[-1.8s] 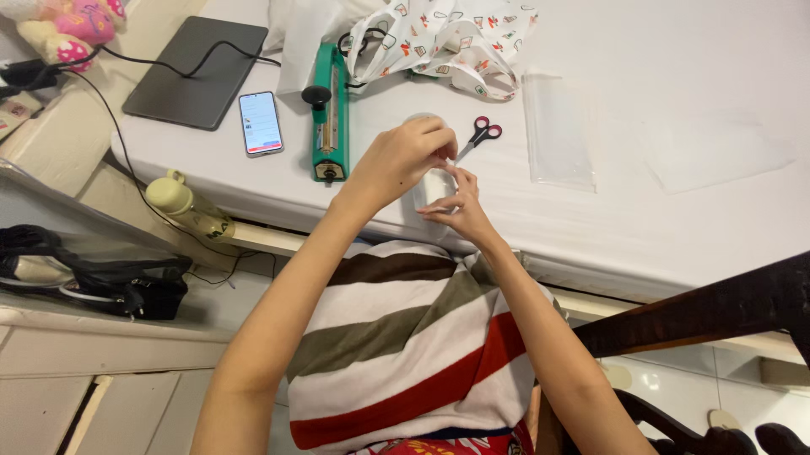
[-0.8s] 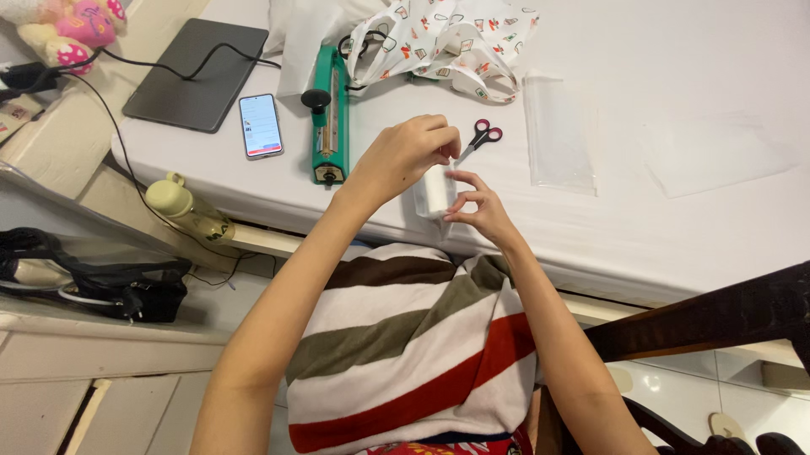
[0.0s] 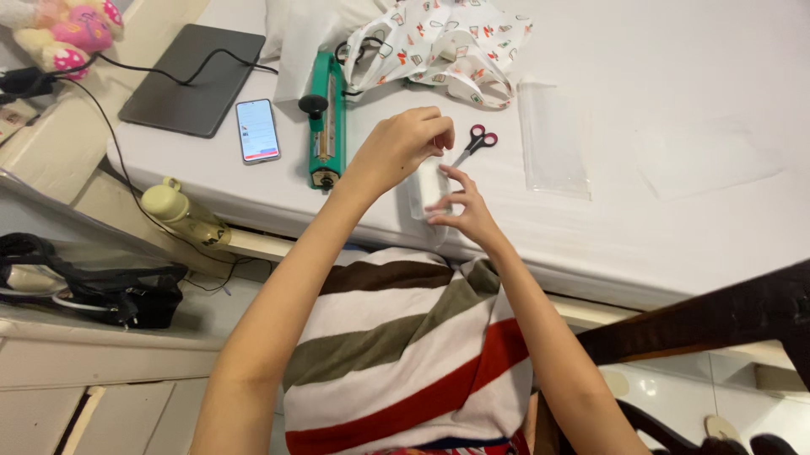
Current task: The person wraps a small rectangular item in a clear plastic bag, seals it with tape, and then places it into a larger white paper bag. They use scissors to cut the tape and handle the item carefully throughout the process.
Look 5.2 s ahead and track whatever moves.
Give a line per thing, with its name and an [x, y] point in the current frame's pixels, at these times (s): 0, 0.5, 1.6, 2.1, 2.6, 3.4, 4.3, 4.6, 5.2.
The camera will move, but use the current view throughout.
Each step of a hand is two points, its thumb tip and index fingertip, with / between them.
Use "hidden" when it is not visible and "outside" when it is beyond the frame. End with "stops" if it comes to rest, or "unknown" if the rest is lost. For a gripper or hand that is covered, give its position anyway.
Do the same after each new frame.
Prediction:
left hand: [442, 150]/[440, 141] [438, 120]/[436, 108] [431, 117]/[431, 108] [431, 121]/[432, 111] [432, 120]/[432, 111] [436, 125]/[438, 116] [441, 131]/[444, 131] [440, 130]/[441, 122] [437, 139]/[438, 123]
right hand: [429, 225]/[430, 209] [427, 216]/[434, 205] [434, 166]/[419, 158] [432, 156]/[416, 162] [432, 171]/[427, 156] [442, 173]/[430, 162] [456, 179]/[439, 164] [456, 177]/[440, 168] [461, 169]/[444, 165]

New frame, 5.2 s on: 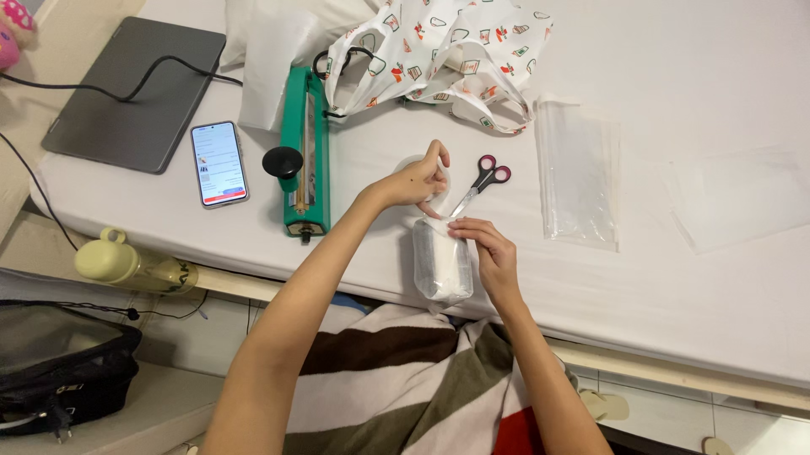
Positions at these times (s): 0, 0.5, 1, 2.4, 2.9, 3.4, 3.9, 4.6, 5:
left hand: [443, 187]/[444, 166] [443, 190]/[445, 168] [440, 194]/[439, 169] [432, 194]/[428, 168] stops
right hand: [474, 237]/[452, 233] [481, 240]/[462, 238] [468, 237]/[455, 215] [455, 240]/[427, 235] [441, 294]/[422, 294] [452, 253]/[423, 253] [459, 280]/[431, 276] [463, 268]/[444, 258] [467, 295]/[445, 284]

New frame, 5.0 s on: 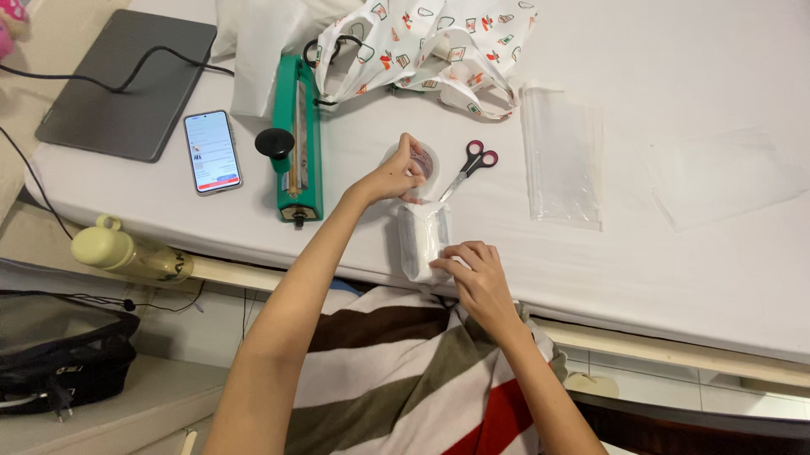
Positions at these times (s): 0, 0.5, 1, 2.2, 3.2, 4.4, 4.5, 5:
white item wrapped in clear plastic: [424, 241] [422, 243] [420, 245] [427, 249] [438, 249] [437, 254] [430, 254] [436, 265]
left hand: [422, 181]/[417, 155] [422, 181]/[417, 154] [420, 180]/[414, 150] [422, 190]/[420, 183] [425, 206]/[425, 207] [448, 267]/[424, 208] [450, 273]/[413, 213] [418, 280]/[416, 242]
right hand: [458, 273]/[436, 263] [453, 247]/[432, 230] [426, 237]/[421, 211] [417, 226]/[424, 201] [467, 219]/[451, 197] [455, 279]/[461, 239] [466, 276]/[456, 242] [473, 267]/[462, 237]

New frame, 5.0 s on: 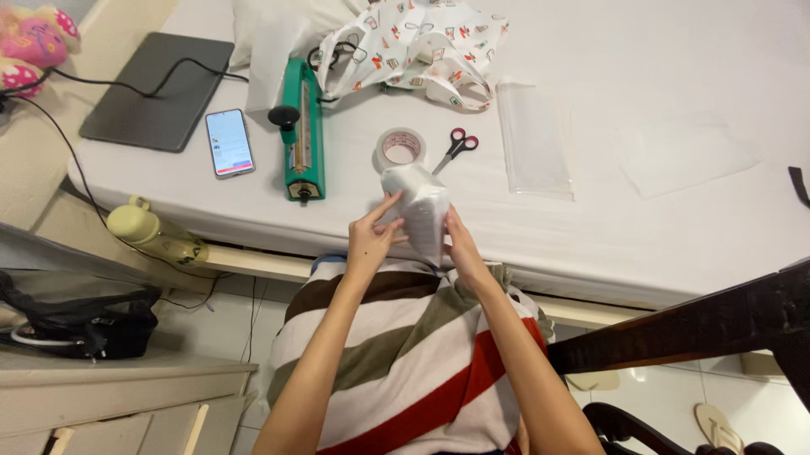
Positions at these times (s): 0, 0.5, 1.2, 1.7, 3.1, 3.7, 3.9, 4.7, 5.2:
white item wrapped in clear plastic: [419, 209] [412, 208] [414, 209] [423, 232] [406, 202] [403, 195] [417, 211] stops
roll of clear tape: [400, 149] [400, 149] [400, 149] [400, 149] [400, 149] [423, 104] [422, 163] [366, 263] [375, 269]
left hand: [404, 220]/[401, 189] [426, 218]/[401, 203] [428, 236]/[418, 219] [397, 215]/[396, 186] [368, 203]/[369, 203] [396, 233]/[387, 226] [369, 232]/[354, 229] [353, 267]/[367, 268] [347, 258]/[349, 242]
right hand: [452, 214]/[444, 197] [453, 214]/[439, 198] [453, 221]/[452, 197] [492, 219]/[453, 208] [426, 164]/[421, 153] [441, 103]/[433, 95] [452, 144]/[442, 136] [388, 269]/[362, 245] [403, 261]/[369, 255]

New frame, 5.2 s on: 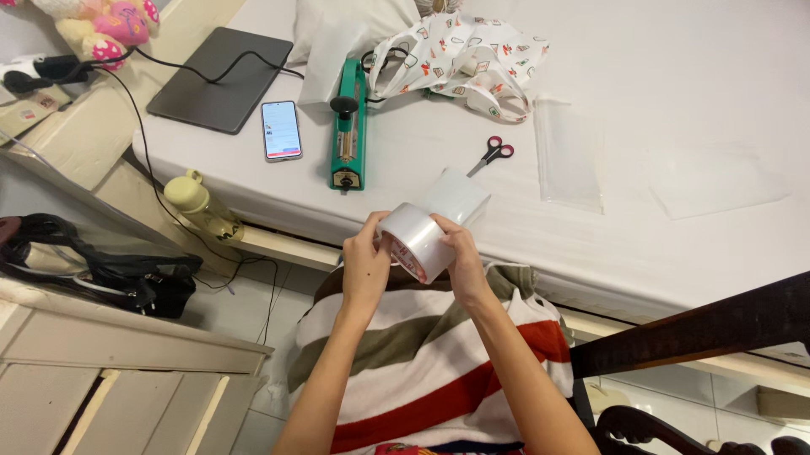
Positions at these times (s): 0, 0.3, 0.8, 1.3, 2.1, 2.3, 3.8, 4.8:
roll of clear tape: [416, 241] [422, 244] [434, 255] [424, 216] [444, 223] [448, 228] [488, 256] [470, 276]
left hand: [391, 230]/[393, 216] [395, 232]/[396, 219] [412, 253]/[415, 240] [444, 247]/[413, 246] [447, 253]/[460, 226] [454, 244]/[459, 234] [486, 183]/[502, 133] [522, 167]/[576, 131]
right hand: [445, 233]/[412, 227] [452, 229]/[419, 226] [447, 234]/[436, 240] [453, 212]/[438, 198] [460, 243]/[449, 220] [457, 254]/[454, 219] [503, 240]/[490, 240] [484, 254]/[468, 262]

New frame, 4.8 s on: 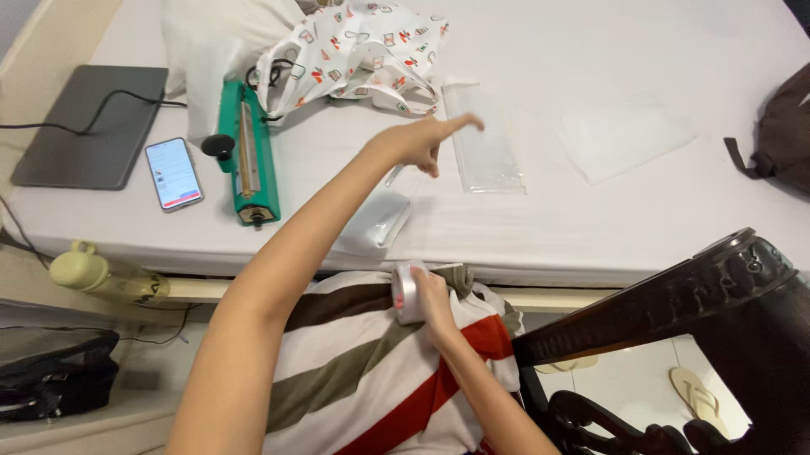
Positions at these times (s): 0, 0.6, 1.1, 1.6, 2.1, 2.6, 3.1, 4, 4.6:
roll of clear tape: [409, 292] [392, 249] [308, 162] [290, 144] [290, 143] [284, 141] [261, 166] stops
black and red scissors: [400, 162] [400, 162] [407, 169] [402, 156] [371, 122] [321, 126] [331, 152] stops
left hand: [433, 173]/[479, 125] [374, 131]/[405, 40] [293, 52]/outside [285, 55]/[293, 9] [279, 51]/[285, 6] [274, 43]/outside [242, 69]/outside [229, 298]/[248, 241] [268, 317]/[299, 261]
right hand: [415, 269]/[402, 279] [388, 223]/[384, 245] [420, 161]/[406, 147] [430, 149]/[412, 145] [401, 147]/[405, 121] [357, 149]/[362, 132] [395, 143]/[399, 128] [387, 187]/[396, 183] [391, 220]/[372, 217]

